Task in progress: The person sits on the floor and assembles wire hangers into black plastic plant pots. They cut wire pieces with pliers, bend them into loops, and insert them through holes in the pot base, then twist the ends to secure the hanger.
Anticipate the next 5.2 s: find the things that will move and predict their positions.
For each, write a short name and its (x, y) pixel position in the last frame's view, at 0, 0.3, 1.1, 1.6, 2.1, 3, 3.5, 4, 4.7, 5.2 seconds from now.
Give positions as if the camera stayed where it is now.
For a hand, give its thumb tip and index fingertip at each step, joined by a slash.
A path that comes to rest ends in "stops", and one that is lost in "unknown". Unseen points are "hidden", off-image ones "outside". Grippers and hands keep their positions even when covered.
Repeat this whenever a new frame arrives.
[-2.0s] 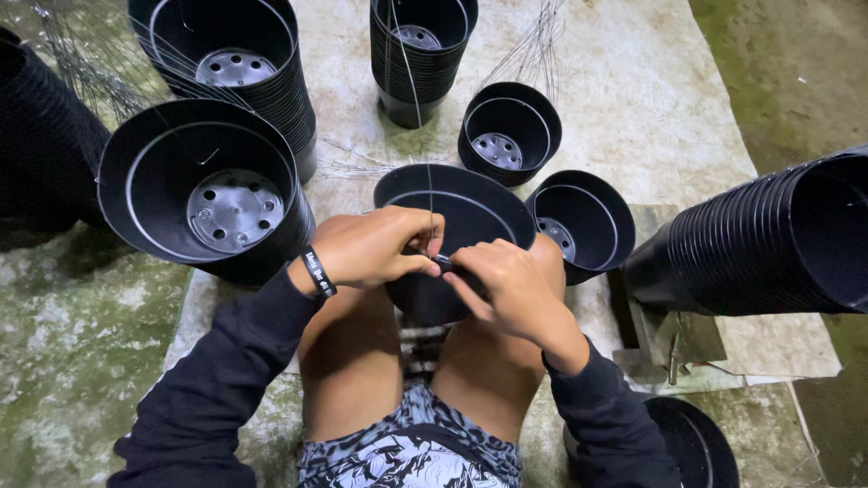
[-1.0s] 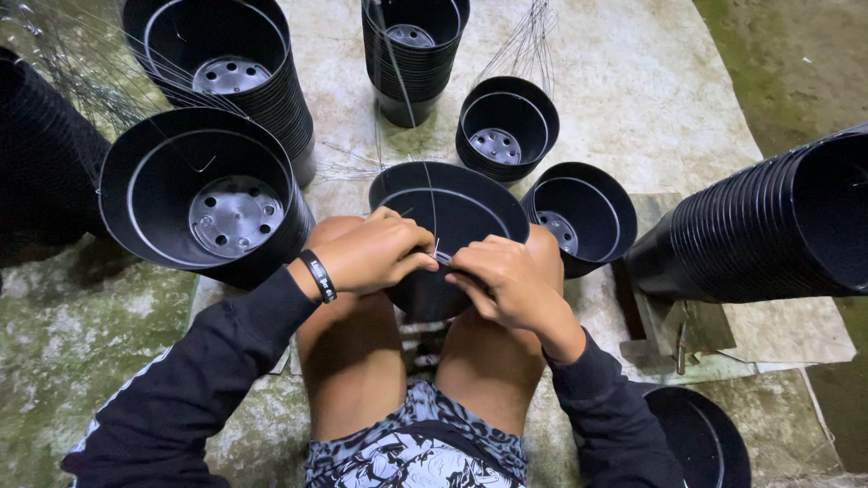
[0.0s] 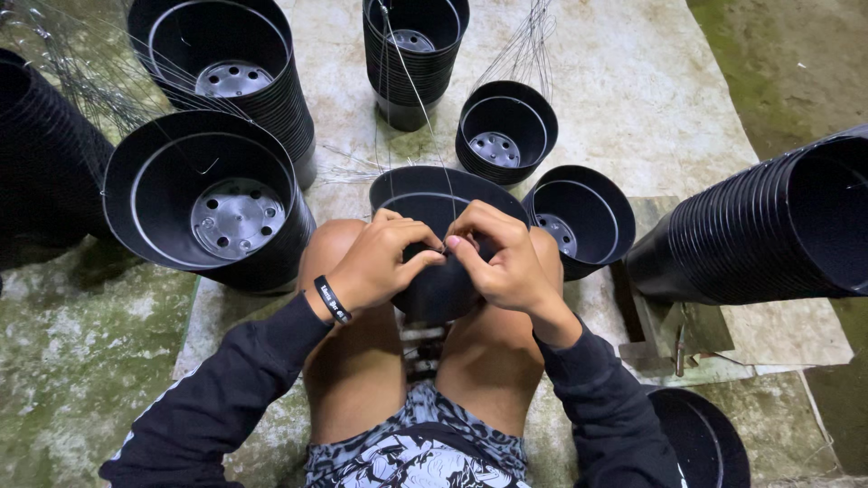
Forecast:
black plastic plant pot: (448, 239) (447, 238) (447, 237) (447, 236) (448, 237) (449, 237) (440, 234) (440, 232) (468, 305) (454, 251)
thin wire hanger: (423, 115) (430, 110) (423, 113) (417, 117) (409, 120) (403, 125) (405, 125) (415, 124) (532, 112) (559, 162)
left hand: (440, 260)/(435, 249) (439, 263)/(434, 255) (434, 258)/(437, 257) (434, 250)/(431, 242) (440, 247)/(435, 243) (439, 259)/(435, 252) (441, 249)/(436, 247) (444, 254)/(441, 249) (397, 261)/(391, 234) (459, 286)/(444, 270)
right hand: (453, 241)/(456, 241) (452, 234)/(454, 236) (442, 229)/(447, 234) (441, 235)/(442, 231) (443, 265)/(451, 256) (444, 267)/(444, 266) (444, 276)/(450, 255) (445, 266)/(446, 262) (565, 221)/(555, 234) (511, 255)/(509, 244)

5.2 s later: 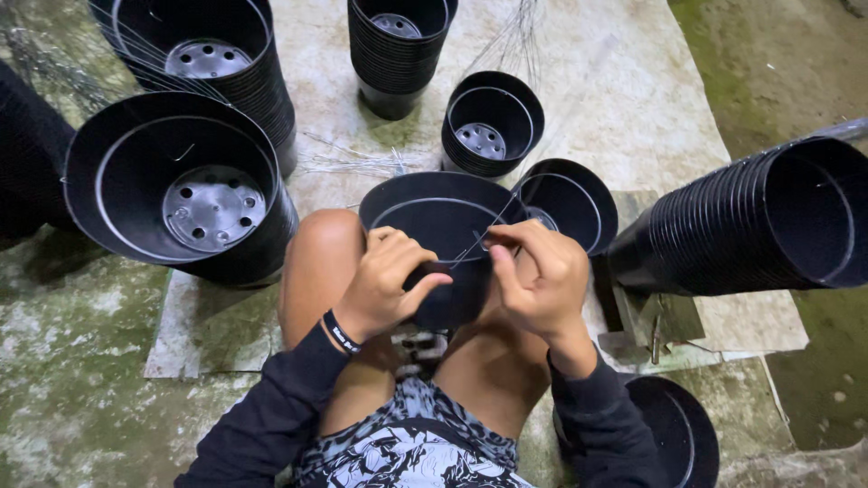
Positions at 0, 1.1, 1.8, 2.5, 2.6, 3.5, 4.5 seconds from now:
thin wire hanger: (549, 156) (527, 134) (500, 123) (500, 128) (498, 128) (515, 131) (495, 132)
left hand: (447, 280)/(432, 263) (452, 264)/(448, 263) (444, 271)/(451, 268) (456, 250)/(446, 249) (457, 252)/(449, 250) (455, 262)/(450, 260) (455, 253)/(446, 254)
right hand: (501, 248)/(498, 237) (466, 251)/(466, 249) (454, 246)/(458, 249) (446, 281)/(462, 254) (452, 269)/(463, 253) (454, 265)/(458, 267) (453, 264)/(456, 261)

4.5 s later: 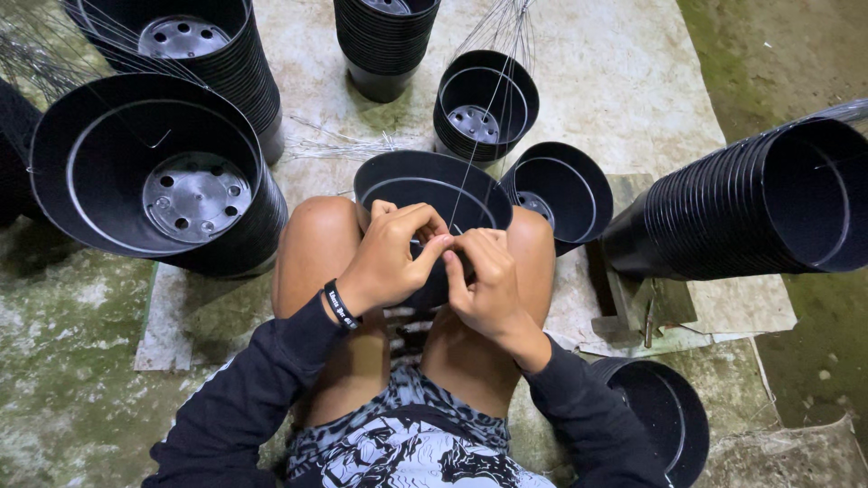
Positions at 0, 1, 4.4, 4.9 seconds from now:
black plastic plant pot: (433, 224) (456, 267) (489, 109) (486, 120)
thin wire hanger: (488, 115) (509, 89) hidden hidden
left hand: (448, 241)/(439, 242) (398, 272)/(368, 249) unknown
right hand: (446, 253)/(449, 249) (556, 211)/(568, 173) (456, 168)/(460, 166) (446, 173)/(463, 183)

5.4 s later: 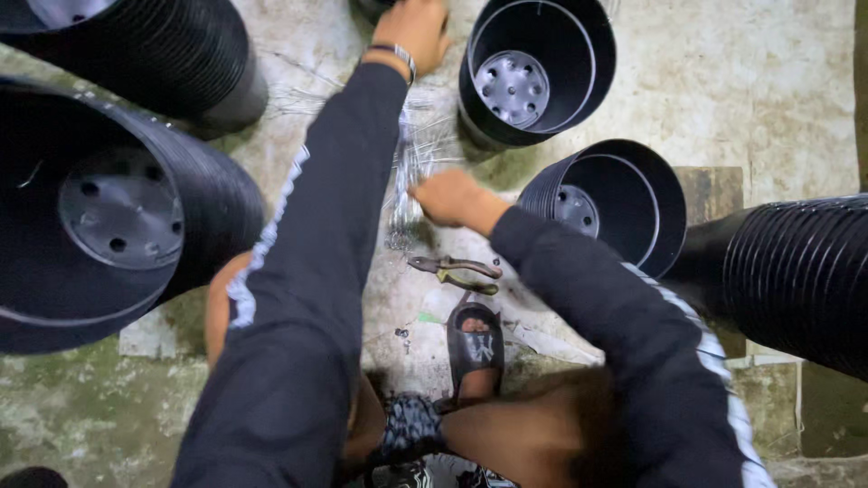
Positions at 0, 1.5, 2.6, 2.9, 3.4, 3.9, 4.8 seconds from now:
thin wire hanger: hidden (397, 220) (438, 284) (436, 273) (452, 176) (467, 189) (497, 218)
left hand: (453, 35)/(441, 13) (387, 247)/(380, 251) (433, 286)/(440, 298) (433, 233)/(435, 240) (392, 120)/(402, 117) (411, 140)/(418, 142) (484, 200)/(487, 204)
right hand: (429, 205)/(417, 193) (394, 250)/(384, 232) (409, 234)/(401, 249) (426, 261)/(415, 266) (525, 237)/(516, 242) (529, 235)/(521, 258) (500, 248)/(509, 247)

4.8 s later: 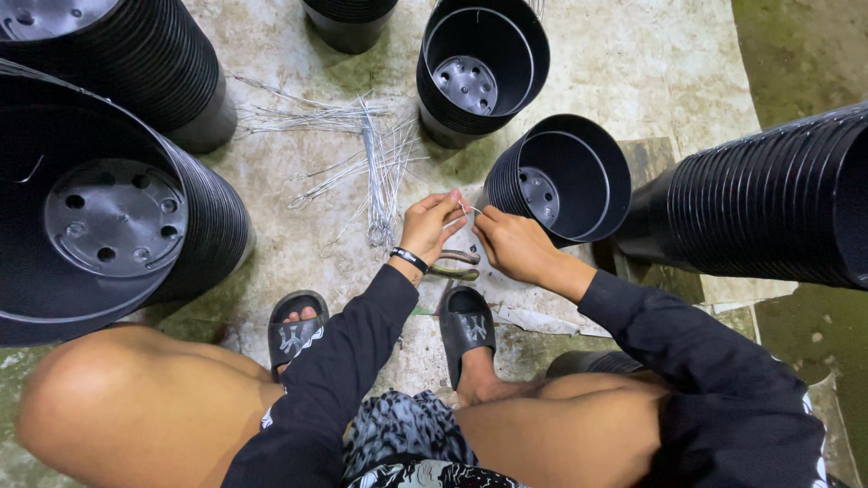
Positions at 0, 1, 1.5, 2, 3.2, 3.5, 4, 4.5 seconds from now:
thin wire hanger: (468, 209) (434, 210) (427, 220) (413, 227) (461, 214) (466, 217) (430, 206) (390, 245)
pliers with yellow handles: (445, 263) (445, 263) (445, 263) (445, 263) (445, 263) (445, 263) (445, 263) (427, 264)
left hand: (453, 196)/(457, 200) (392, 169)/(394, 171) (360, 164)/(361, 166) (345, 168)/(349, 171) (462, 212)/(459, 209) (467, 221)/(463, 218) (433, 208)/(429, 209) (392, 237)/(391, 240)
right hand: (476, 233)/(484, 231) (485, 255)/(500, 254) (496, 275)/(502, 267) (495, 287)/(497, 279) (471, 215)/(469, 205) (473, 218)/(476, 214) (436, 200)/(442, 202) (434, 288)/(431, 250)

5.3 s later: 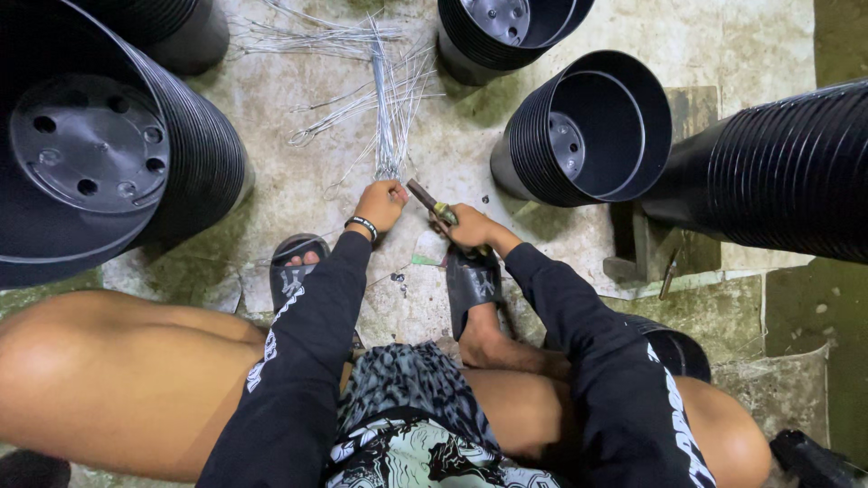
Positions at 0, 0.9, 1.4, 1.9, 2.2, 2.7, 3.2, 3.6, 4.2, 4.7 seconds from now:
thin wire hanger: (403, 194) (403, 189) (410, 189) (415, 190) (415, 191) (427, 183) (448, 156) (456, 156) (456, 180) (448, 196)
pliers with yellow handles: (442, 213) (437, 213) (438, 212) (441, 213) (442, 210) (459, 211) (469, 218) stops
left hand: (403, 192)/(407, 193) (408, 187)/(408, 188) (414, 187)/(414, 187) (421, 189)/(420, 187) (419, 190)/(418, 189) (435, 173)/(432, 175) (447, 156)/(443, 154) (451, 158)/(448, 155) (453, 182)/(446, 180) (450, 195)/(445, 194)
right hand: (440, 227)/(430, 223) (433, 228)/(427, 217) (428, 226)/(428, 223) (425, 225)/(433, 223) (432, 219)/(440, 213) (458, 224)/(470, 199) (448, 160)/(455, 154) (473, 156)/(477, 154) (468, 180)/(468, 181) (461, 199)/(459, 212)

